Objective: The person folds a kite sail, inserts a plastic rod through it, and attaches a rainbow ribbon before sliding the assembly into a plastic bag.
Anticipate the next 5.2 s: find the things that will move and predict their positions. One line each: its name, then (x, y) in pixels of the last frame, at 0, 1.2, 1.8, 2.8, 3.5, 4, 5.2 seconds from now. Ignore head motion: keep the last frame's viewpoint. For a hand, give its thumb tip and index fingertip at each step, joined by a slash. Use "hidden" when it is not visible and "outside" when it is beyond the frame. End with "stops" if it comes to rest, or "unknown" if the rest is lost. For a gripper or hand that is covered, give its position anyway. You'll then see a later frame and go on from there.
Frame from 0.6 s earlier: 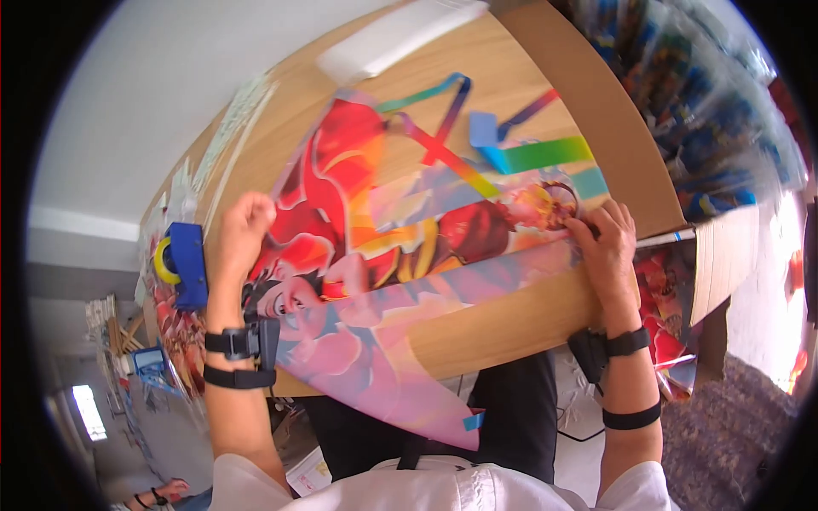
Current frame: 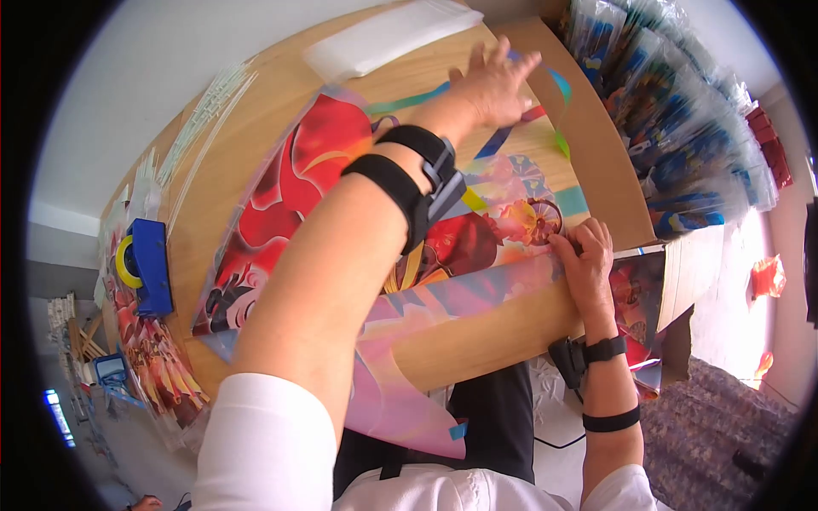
printed kite sail: (406, 284) (326, 304) (352, 287) (366, 289) (357, 286) (372, 277) (372, 280)
left hand: (517, 92)/(522, 58) (201, 320)/(200, 323) (202, 315)/(201, 319) (204, 315)/(200, 323) (197, 319)/(195, 319) (415, 319)/(414, 257) (411, 326)/(427, 276)
right hand: (555, 239)/(572, 246) (561, 229)/(576, 241) (560, 238)/(571, 239) (561, 235)/(571, 235) (559, 232)/(574, 237) (558, 231)/(572, 235) (517, 277)/(560, 229)

